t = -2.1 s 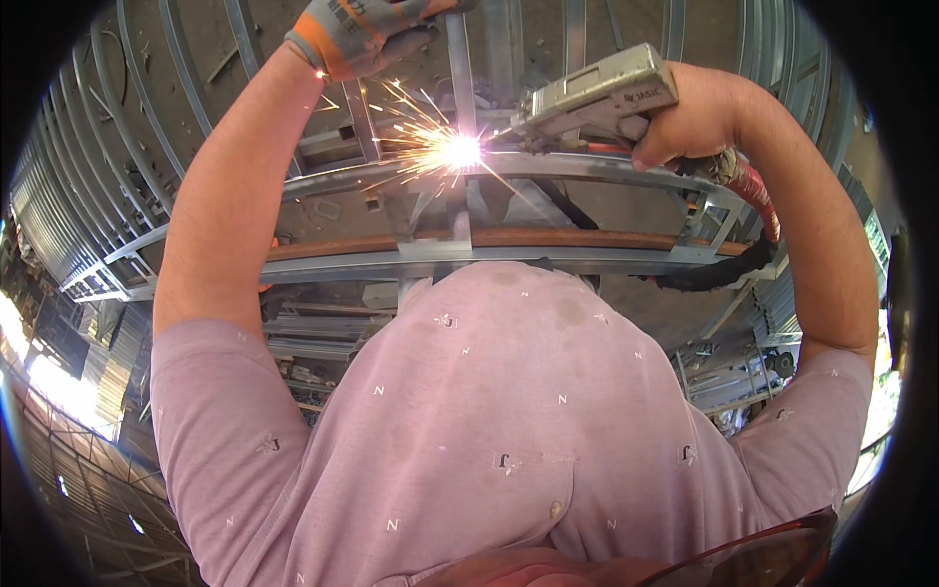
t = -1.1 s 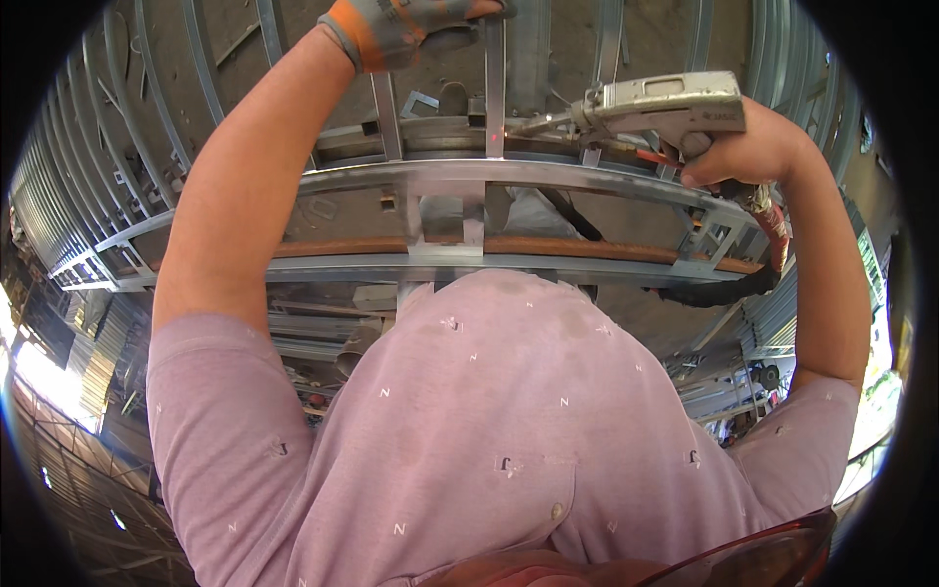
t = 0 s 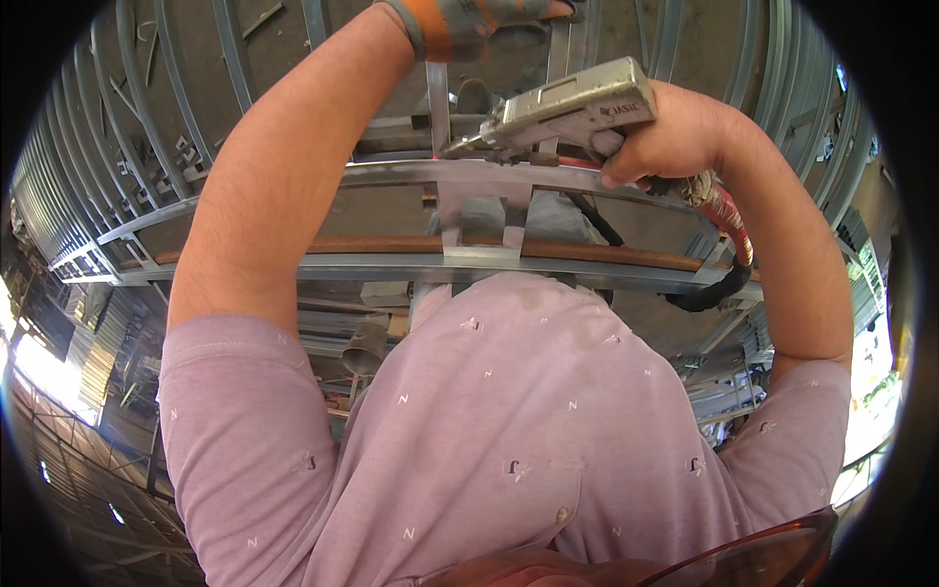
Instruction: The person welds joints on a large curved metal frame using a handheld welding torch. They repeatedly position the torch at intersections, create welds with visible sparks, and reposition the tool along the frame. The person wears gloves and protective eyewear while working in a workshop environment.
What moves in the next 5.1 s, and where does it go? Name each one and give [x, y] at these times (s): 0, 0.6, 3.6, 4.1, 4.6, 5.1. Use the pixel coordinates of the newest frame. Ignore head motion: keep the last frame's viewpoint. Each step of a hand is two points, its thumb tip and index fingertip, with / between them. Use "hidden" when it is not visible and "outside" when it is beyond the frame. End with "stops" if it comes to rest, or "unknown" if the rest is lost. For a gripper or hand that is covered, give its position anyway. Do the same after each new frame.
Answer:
silver handheld welding torch: [572, 110] [567, 109] hidden hidden hidden [882, 298]
black-wrapped torch cable with red tape: [701, 299] [707, 300] [670, 266] [743, 340] [771, 336] [793, 402]
left hand: [530, 37]/[571, 19] [525, 33]/[567, 17] [547, 252]/[540, 237] [668, 320]/[663, 296] [705, 312]/[699, 287] [674, 272]/[672, 247]

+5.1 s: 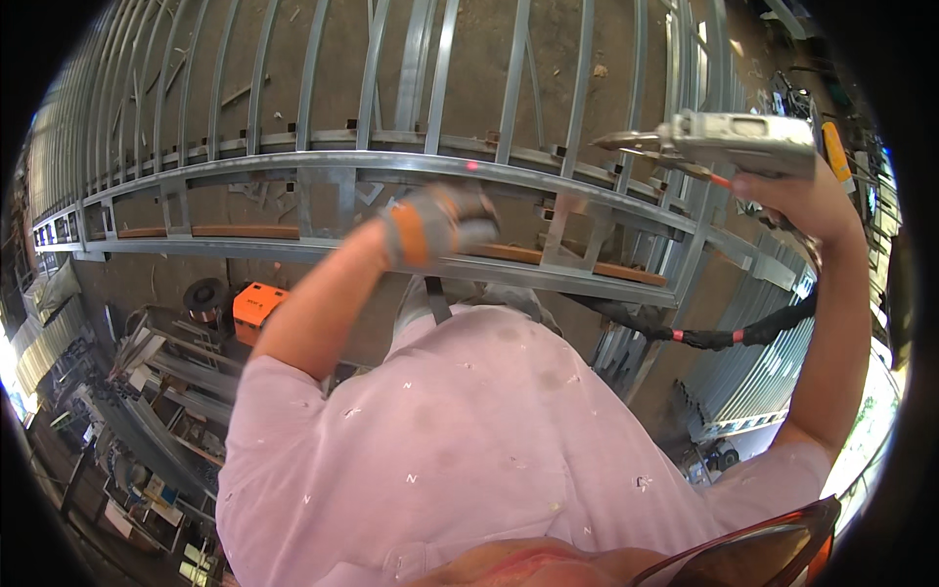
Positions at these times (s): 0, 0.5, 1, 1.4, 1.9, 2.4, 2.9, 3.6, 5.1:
silver handheld welding torch: [734, 144] [543, 84] [506, 85] [504, 92] [507, 94] [510, 96] [514, 96] [523, 98] [572, 114]
black-wrapped torch cable with red tape: [693, 338] [637, 265] [613, 221] [610, 221] [610, 225] [612, 230] [614, 229] [618, 235] [661, 268]
left hand: [492, 235]/[496, 221] [445, 64]/[468, 44] [441, 59]/[462, 45] [441, 58]/[462, 45] [446, 54]/[466, 43] [443, 54]/[464, 46] [446, 56]/[465, 47] [444, 56]/[463, 46] [511, 68]/[523, 57]
right hand: [735, 186]/[738, 157] [537, 112]/[544, 98] [496, 112]/[506, 108] [498, 123]/[503, 117] [503, 128]/[506, 113] [516, 134]/[517, 117] [525, 135]/[521, 120] [539, 137]/[530, 121] [599, 153]/[588, 139]

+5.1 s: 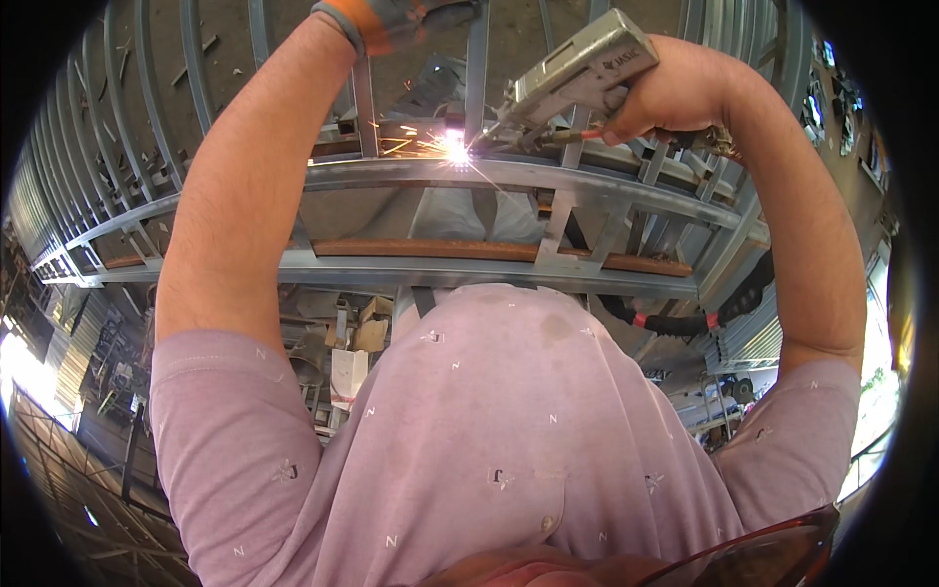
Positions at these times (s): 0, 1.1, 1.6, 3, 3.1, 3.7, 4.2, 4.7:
silver handheld welding torch: [578, 75] [593, 78] [598, 81] [669, 116] [668, 115] [669, 116] [675, 118] [681, 120]
black-wrapped torch cable with red tape: [672, 324] [673, 327] [678, 329] [693, 330] stops
left hand: [477, 6]/outside [478, 6]/outside [479, 4]/outside [576, 25]/[609, 18] [577, 25]/[611, 18] [577, 18]/[608, 12] [582, 25]/[614, 20] [581, 28]/[614, 22]
right hand: [616, 143]/[601, 110] [637, 147]/[611, 104] [646, 148]/[625, 110] [704, 183]/[684, 146] [704, 183]/[683, 144] [705, 184]/[678, 134] [708, 186]/[681, 134] [713, 188]/[690, 139]

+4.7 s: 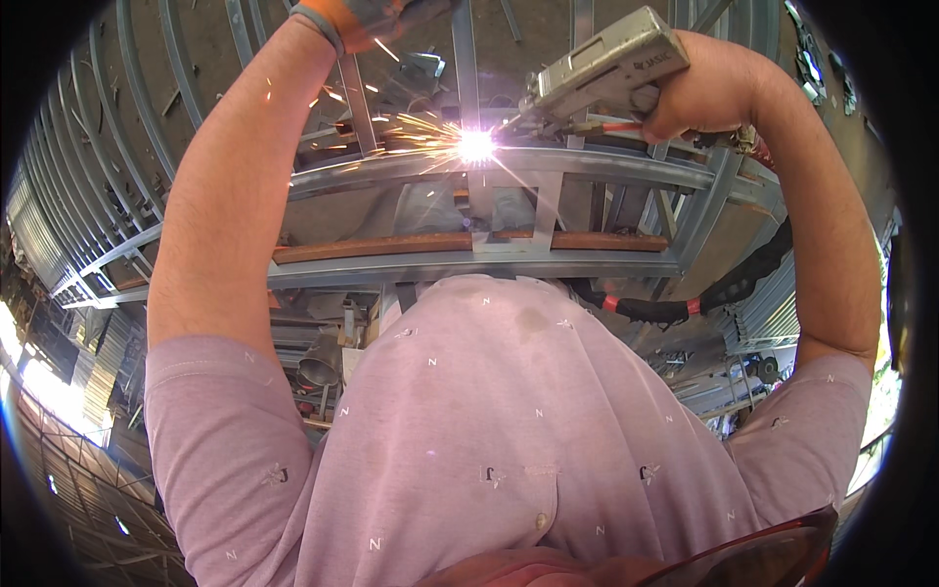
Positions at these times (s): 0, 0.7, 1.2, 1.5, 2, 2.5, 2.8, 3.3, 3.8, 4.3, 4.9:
silver handheld welding torch: [607, 69] [740, 90] [687, 107] [682, 102] [683, 105] [683, 105] [687, 109] [692, 112] [707, 133] [859, 208] hidden
black-wrapped torch cable with red tape: [656, 311] [671, 324] [679, 314] [680, 307] [681, 304] [681, 301] [683, 300] [684, 301] [681, 308] [671, 333] [696, 333]
left hand: outside outside [560, 9]/outside [561, 7]/outside [567, 1]/outside [570, 7]/outside [571, 8]/outside [575, 8]/outside outside [554, 2]/outside outside
right hand: [659, 140]/[628, 89] [761, 168]/[746, 125] [724, 178]/[702, 134] [719, 176]/[694, 131] [719, 173]/[692, 123] [721, 174]/[696, 122] [722, 179]/[693, 125] [726, 180]/[698, 123] [727, 196]/[703, 143] [850, 269]/[849, 225] unknown

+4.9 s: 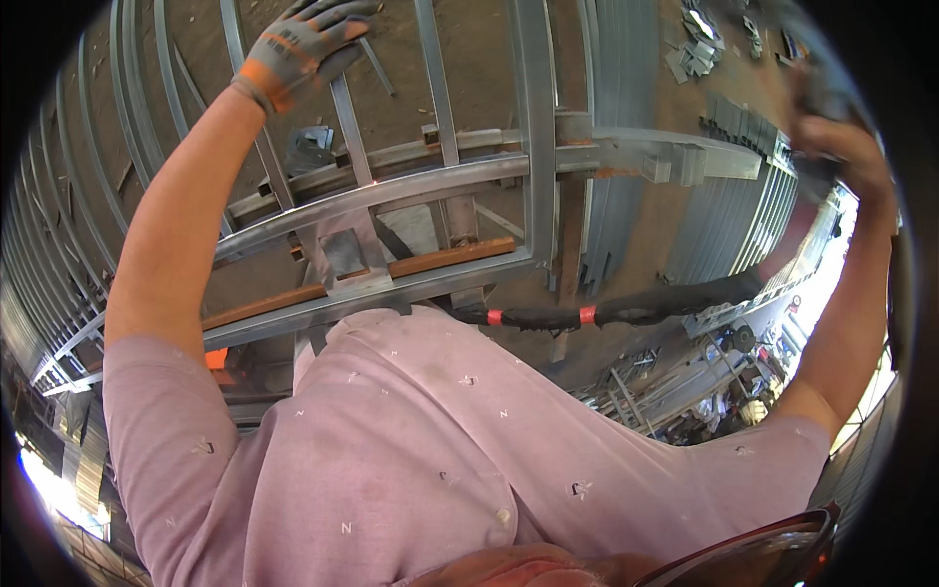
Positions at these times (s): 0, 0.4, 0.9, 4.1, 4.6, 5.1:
silver handheld welding torch: [819, 103] [579, 105] [604, 99] hidden hidden [856, 184]
black-wrapped torch cable with red tape: [560, 318] [559, 292] [558, 284] [661, 306] [624, 279] [591, 316]
left hand: [350, 55]/[369, 31] [424, 46]/[438, 29] [417, 45]/[434, 29] [580, 278]/[570, 265] [541, 247]/[536, 225] [494, 304]/[488, 278]
right hand: [808, 135]/[785, 106] [613, 162]/[588, 132] [641, 154]/[613, 118] unknown

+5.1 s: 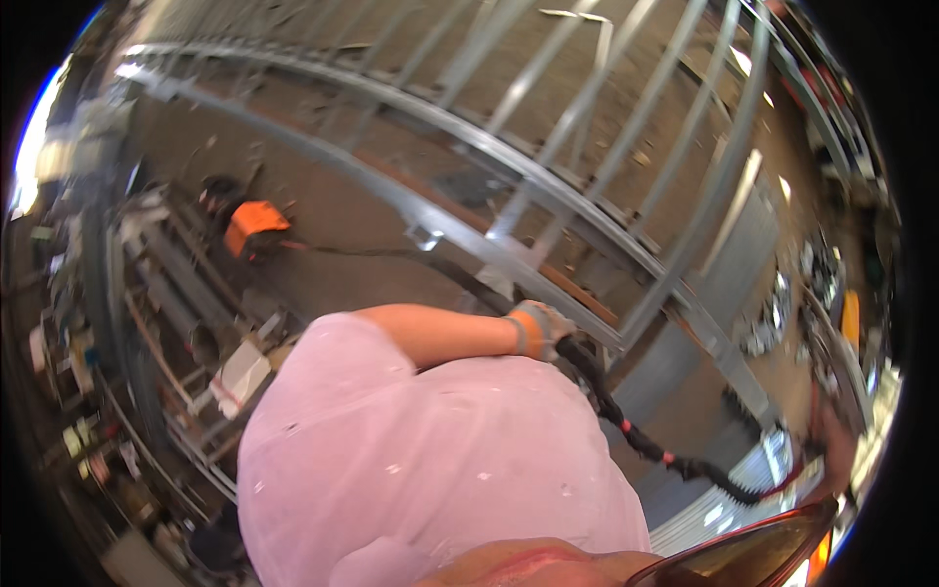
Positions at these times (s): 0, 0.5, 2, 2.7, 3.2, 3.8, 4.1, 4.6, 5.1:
silver handheld welding torch: [839, 360] [716, 265] [698, 256] [699, 258] [700, 260] [703, 263] [704, 264] [755, 314] [646, 399]
black-wrapped torch cable with red tape: [616, 418] [607, 378] [606, 384] [606, 383] [604, 387] [604, 389] [606, 385] [594, 379] [562, 396]
left hand: [556, 360]/[563, 343] [512, 342]/[534, 336] [503, 354]/[533, 346] [506, 354]/[531, 345] [504, 363]/[527, 351] [500, 361]/[527, 351] [502, 360]/[530, 346] [503, 348]/[529, 343] [508, 332]/[531, 333]
right hand: [826, 418]/[823, 413] [717, 301]/[713, 274] [705, 290]/[694, 262] [708, 293]/[695, 263] [711, 295]/[700, 266] [713, 299]/[704, 271] [714, 299]/[706, 273] [743, 348]/[746, 327] [625, 404]/[635, 403]

